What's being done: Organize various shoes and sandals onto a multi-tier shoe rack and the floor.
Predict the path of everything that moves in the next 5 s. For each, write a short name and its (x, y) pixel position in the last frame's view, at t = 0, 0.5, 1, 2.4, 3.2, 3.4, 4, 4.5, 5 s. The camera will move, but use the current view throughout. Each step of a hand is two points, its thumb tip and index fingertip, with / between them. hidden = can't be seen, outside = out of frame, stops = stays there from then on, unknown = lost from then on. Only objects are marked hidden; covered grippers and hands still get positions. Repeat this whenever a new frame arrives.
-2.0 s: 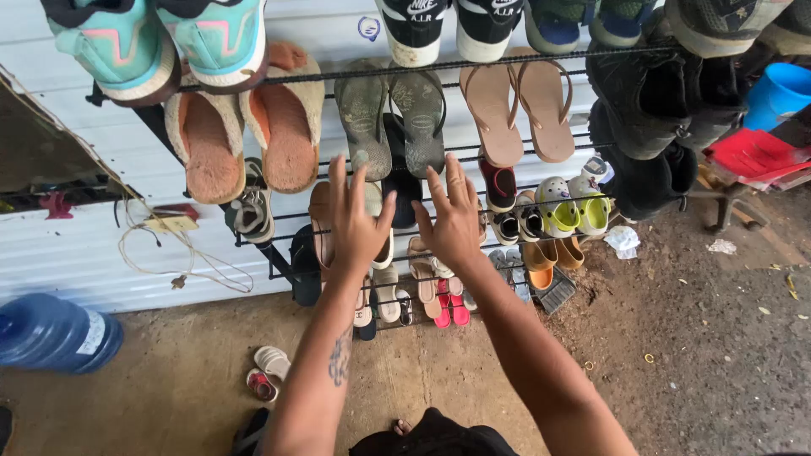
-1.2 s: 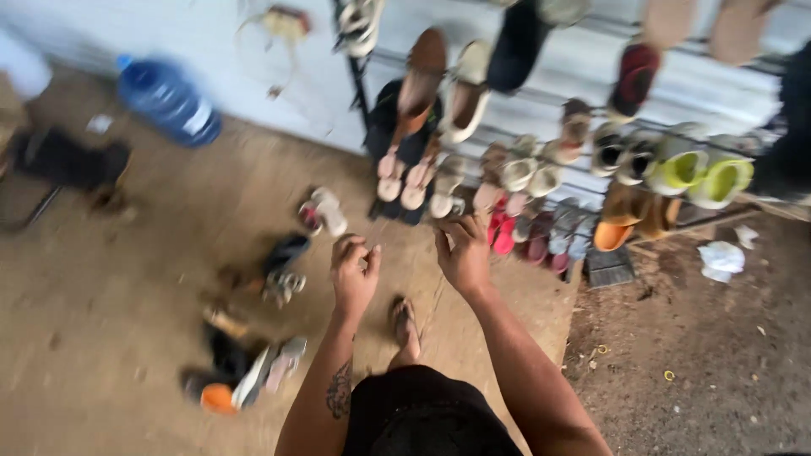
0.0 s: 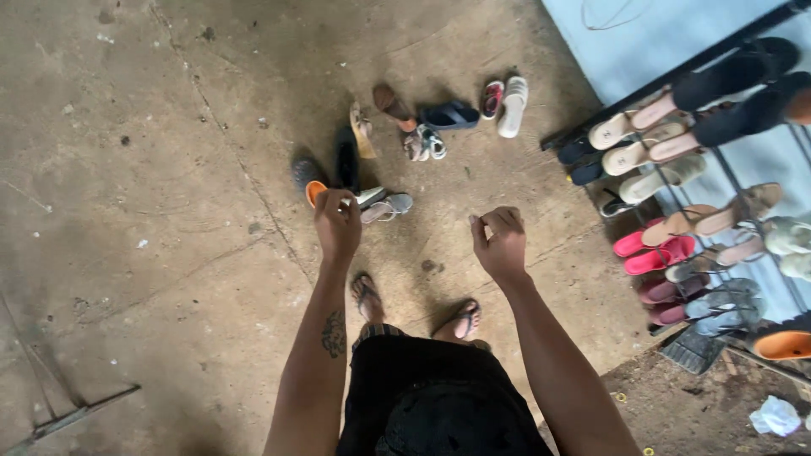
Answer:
white loafer: (369, 198) (369, 198) (369, 198) (373, 225) (532, 259) (548, 302) (623, 351) (726, 379) (782, 371)
left hand: (353, 201)/(352, 198) (335, 224)/(330, 218) (350, 240)/(340, 225) (371, 237)/(373, 237) (499, 292)/(512, 280) (519, 293)/(520, 278) (589, 361)/(588, 342) (656, 411)/(695, 383) (710, 387)/(718, 375)
right hand: (474, 217)/(481, 224) (402, 216)/(411, 193) (399, 226)/(402, 215) (412, 244)/(417, 238) (522, 270)/(529, 266) (559, 309)/(565, 297) (641, 363)/(644, 345) (747, 396)/(744, 374) outside

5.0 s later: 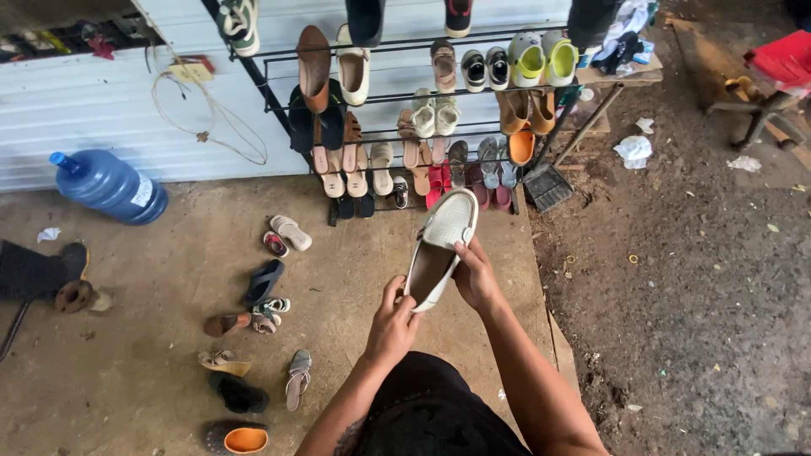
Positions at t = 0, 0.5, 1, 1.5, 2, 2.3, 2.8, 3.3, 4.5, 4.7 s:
white loafer: (440, 250) (438, 220) (420, 190) (380, 161) (374, 146) (371, 141) (361, 152) (355, 163) stops
white loafer: (352, 65) (352, 65) (352, 65) (352, 65) (352, 65) (352, 65) (352, 65) (352, 65) (352, 65) (397, 106)
left hand: (423, 311)/(413, 301) (426, 282)/(415, 271) (404, 245)/(396, 235) (367, 216)/(356, 206) (362, 201)/(352, 197) (364, 197)/(353, 189) (371, 205)/(355, 196) (371, 212)/(355, 204) (354, 213)/(343, 206) (352, 212)/(342, 204)
right hand: (458, 245)/(455, 225) (479, 229)/(493, 212) (470, 189)/(495, 169) (467, 155)/(479, 137) (453, 146)/(462, 132) (455, 137)/(462, 124) (454, 130)/(465, 113) (454, 128)/(477, 99) (389, 148)/(397, 114) (393, 145)/(400, 127)

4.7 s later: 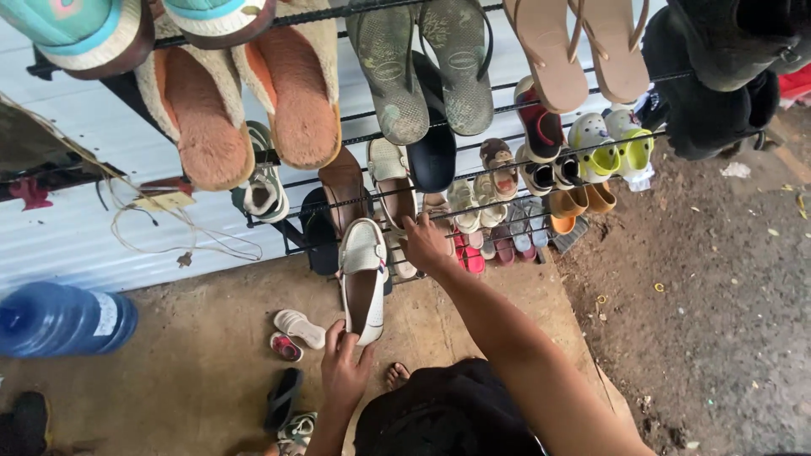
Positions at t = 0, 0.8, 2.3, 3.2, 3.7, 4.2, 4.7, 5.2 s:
white loafer: (364, 281) (381, 222) (394, 201) (401, 210) (387, 245) stops
white loafer: (393, 185) (440, 192) (441, 193) (440, 192) (433, 231) stops
left hand: (373, 345)/(360, 338) (391, 279)/(378, 272) (406, 232)/(396, 226) (413, 238)/(403, 230) (390, 268)/(364, 243) (350, 405)/(344, 401) outside outside
right hand: (401, 242)/(406, 218) (438, 226)/(443, 223) (435, 225)/(443, 221) (440, 229)/(446, 223) (431, 257)/(445, 215) (400, 343)/(409, 304) outside/(339, 441) outside

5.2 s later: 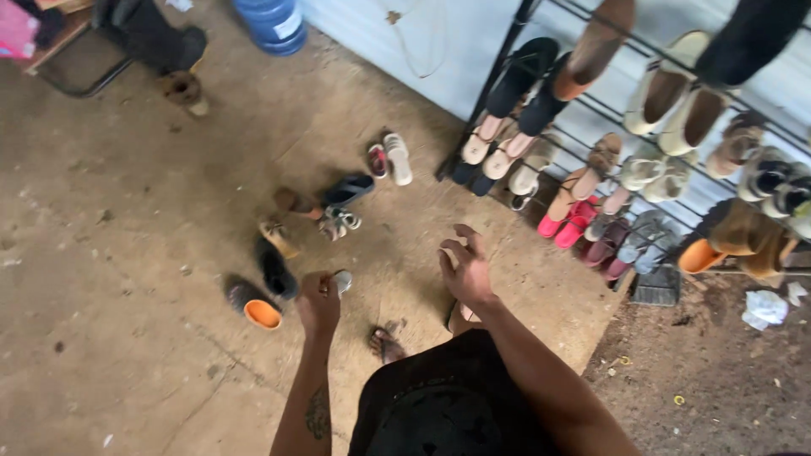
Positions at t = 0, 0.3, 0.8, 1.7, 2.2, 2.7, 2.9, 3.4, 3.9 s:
silver strappy sandal: (338, 282) (338, 282) (338, 282) (338, 307) (349, 301) (366, 264) (361, 270) (368, 281) (418, 280)
left hand: (331, 277)/(329, 276) (288, 305)/(292, 296) (273, 356)/(271, 344) (299, 338)/(289, 332) (314, 330)/(308, 326) (337, 300)/(328, 297) (352, 307)/(343, 298) (373, 322)/(370, 317) (433, 328)/(433, 316)
right hand: (441, 253)/(442, 245) (404, 261)/(404, 256) (347, 289)/(344, 283) (317, 323)/(332, 327) (326, 317)/(339, 323) (349, 304)/(372, 288) (351, 320)/(378, 291) (367, 348)/(394, 320) (449, 356)/(450, 332)

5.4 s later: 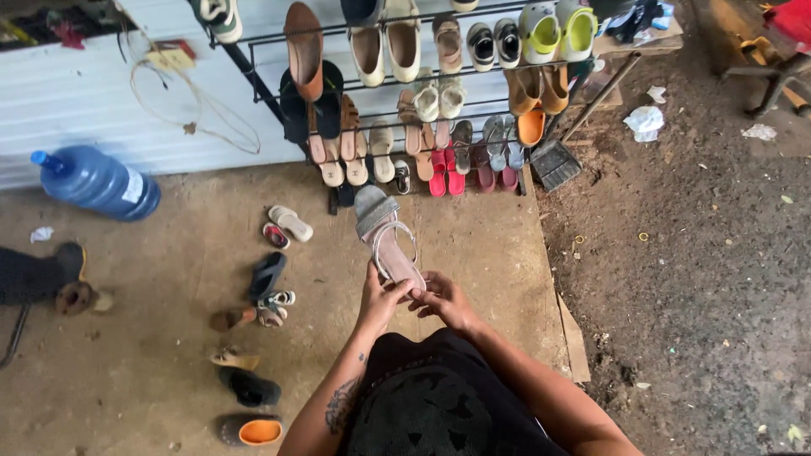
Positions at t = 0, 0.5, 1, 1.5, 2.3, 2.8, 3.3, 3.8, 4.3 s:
silver strappy sandal: (387, 239) (386, 244) (389, 234) (382, 212) (373, 197) (379, 167) (381, 162) (382, 161) (394, 141)
tan slide sandal: (411, 123) (411, 123) (411, 123) (411, 123) (411, 123) (411, 123) (411, 123) (417, 116) (459, 147)
left hand: (407, 279)/(386, 251) (407, 287)/(385, 254) (405, 274)/(385, 243) (387, 245)/(379, 225) (388, 226)/(369, 204) (396, 201)/(378, 184) (396, 194)/(381, 175) (396, 191)/(381, 173) (408, 169)/(393, 151)
right hand: (416, 292)/(417, 278) (418, 296)/(425, 268) (418, 276)/(424, 255) (398, 248)/(399, 240) (385, 220)/(391, 215) (392, 186)/(394, 181) (411, 153)/(432, 135) (415, 147)/(433, 125) (469, 176)/(480, 150)

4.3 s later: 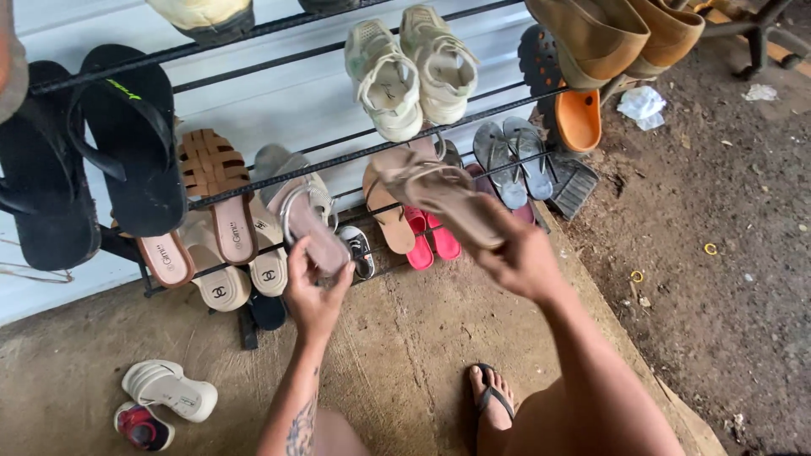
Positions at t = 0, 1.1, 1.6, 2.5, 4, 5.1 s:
silver strappy sandal: (304, 215) (376, 159) (382, 162) (384, 163) (409, 189) (409, 189)
tan slide sandal: (444, 198) (512, 115) (497, 128) (489, 139) (506, 159) (506, 159)
left hand: (349, 263)/(307, 237) (411, 206)/(380, 172) (419, 206)/(384, 173) (416, 214)/(379, 172) (390, 287)/(368, 260) (252, 435)/(231, 436)
right hand: (481, 249)/(484, 192) (508, 166)/(545, 131) (498, 173)/(531, 134) (491, 181)/(526, 147) (473, 254)/(500, 220) (349, 427)/(335, 399)

